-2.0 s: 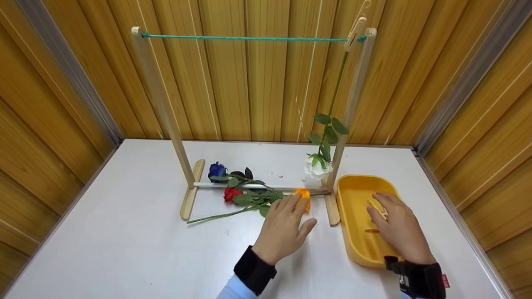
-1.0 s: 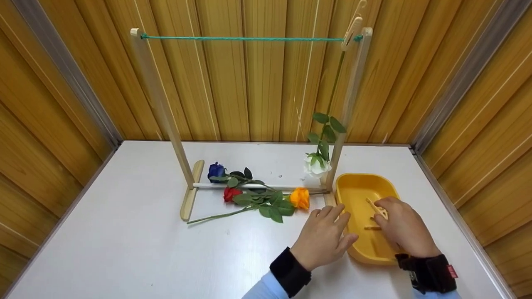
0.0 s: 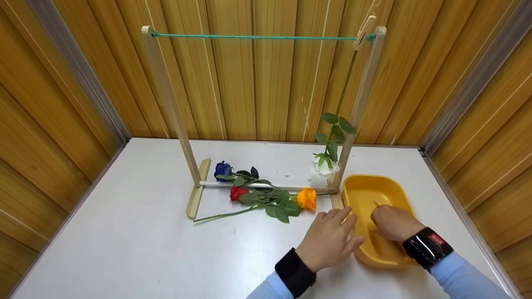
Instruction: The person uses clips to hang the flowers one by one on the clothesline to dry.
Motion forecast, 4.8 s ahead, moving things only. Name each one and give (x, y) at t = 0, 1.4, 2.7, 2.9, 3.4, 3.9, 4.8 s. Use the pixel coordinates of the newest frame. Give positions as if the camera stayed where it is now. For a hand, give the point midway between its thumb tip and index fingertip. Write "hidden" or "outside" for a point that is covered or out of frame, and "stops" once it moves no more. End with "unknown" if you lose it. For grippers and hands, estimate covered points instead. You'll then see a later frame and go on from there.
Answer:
beige clothes clip with hook: hidden (367, 222) (360, 212) (361, 211) (360, 210) (360, 209) (352, 200)
right hand: (379, 231) (372, 210) (364, 209) (362, 209) (362, 207) (362, 206) (359, 200)

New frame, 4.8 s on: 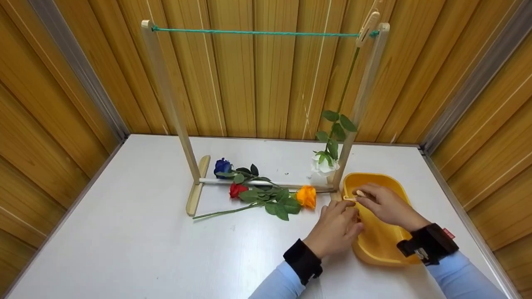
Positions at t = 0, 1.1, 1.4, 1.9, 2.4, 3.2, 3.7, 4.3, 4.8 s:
beige clothes clip with hook: (352, 199) (330, 185) (324, 196) (320, 200) (321, 203) (323, 202) (327, 199) (332, 196) (332, 196)
left hand: (366, 220) (335, 198) (327, 202) (319, 207) (319, 209) (320, 212) (310, 209) (261, 208) (253, 211)
right hand: (359, 198) (333, 192) (327, 196) (324, 200) (324, 200) (325, 201) (331, 199) (337, 196) (336, 197)

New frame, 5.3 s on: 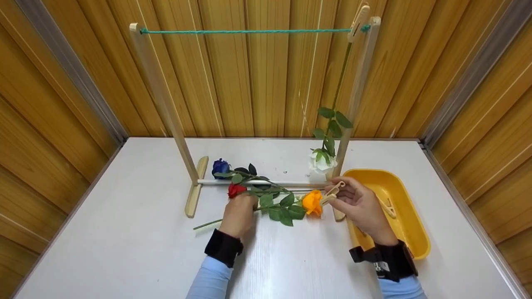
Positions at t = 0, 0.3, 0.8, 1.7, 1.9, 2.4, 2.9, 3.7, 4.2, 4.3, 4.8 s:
orange rose: (268, 208) (275, 210) (283, 222) (282, 225) (282, 225) (282, 225) (281, 213) (272, 197) (275, 184) (275, 182) (284, 172)
beige clothes clip with hook: (331, 194) (332, 194) (332, 194) (330, 196) (330, 196) (329, 196) (328, 196) (328, 195) (330, 187) (330, 185) (332, 169)
left hand: (255, 214) (258, 217) (267, 227) (262, 224) (256, 225) (258, 227) (255, 211) (257, 186) (265, 171) (268, 167) (287, 146)
right hand: (334, 194) (336, 194) (335, 194) (331, 195) (331, 194) (330, 196) (330, 195) (331, 193) (333, 187) (334, 185) (336, 169)

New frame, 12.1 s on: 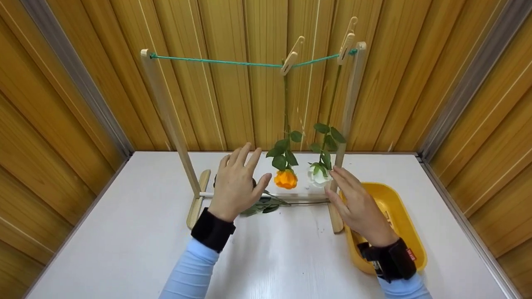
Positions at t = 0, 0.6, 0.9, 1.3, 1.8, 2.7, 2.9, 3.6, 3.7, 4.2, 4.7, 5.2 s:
pinkish clothes clip with hook: hidden hidden hidden hidden hidden (358, 232) (358, 232) (358, 232) (358, 232) (354, 221) (350, 210) (346, 199)
left hand: (269, 163) (276, 190) (282, 197) (293, 204) (310, 211) (341, 217) (345, 217) (348, 222) (348, 223) (348, 227) (343, 222) (331, 206)
right hand: (334, 184) (337, 200) (343, 201) (347, 202) (350, 201) (364, 202) (361, 204) (357, 222) (357, 228) (357, 236) (358, 230) (350, 206)

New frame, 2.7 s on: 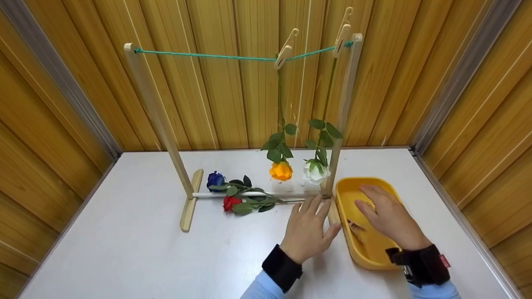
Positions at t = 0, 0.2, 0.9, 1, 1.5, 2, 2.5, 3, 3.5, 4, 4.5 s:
pinkish clothes clip with hook: (357, 227) (357, 227) (357, 227) (357, 227) (352, 216) (348, 206) (344, 195) (324, 197) (319, 201) (315, 204) (315, 204)
left hand: (339, 213) (343, 214) (346, 218) (346, 219) (346, 223) (341, 218) (328, 203) (320, 193) (318, 204) (313, 209) (312, 212)
right hand: (361, 198) (359, 199) (355, 218) (354, 224) (355, 232) (355, 225) (347, 202) (331, 198) (323, 201) stops

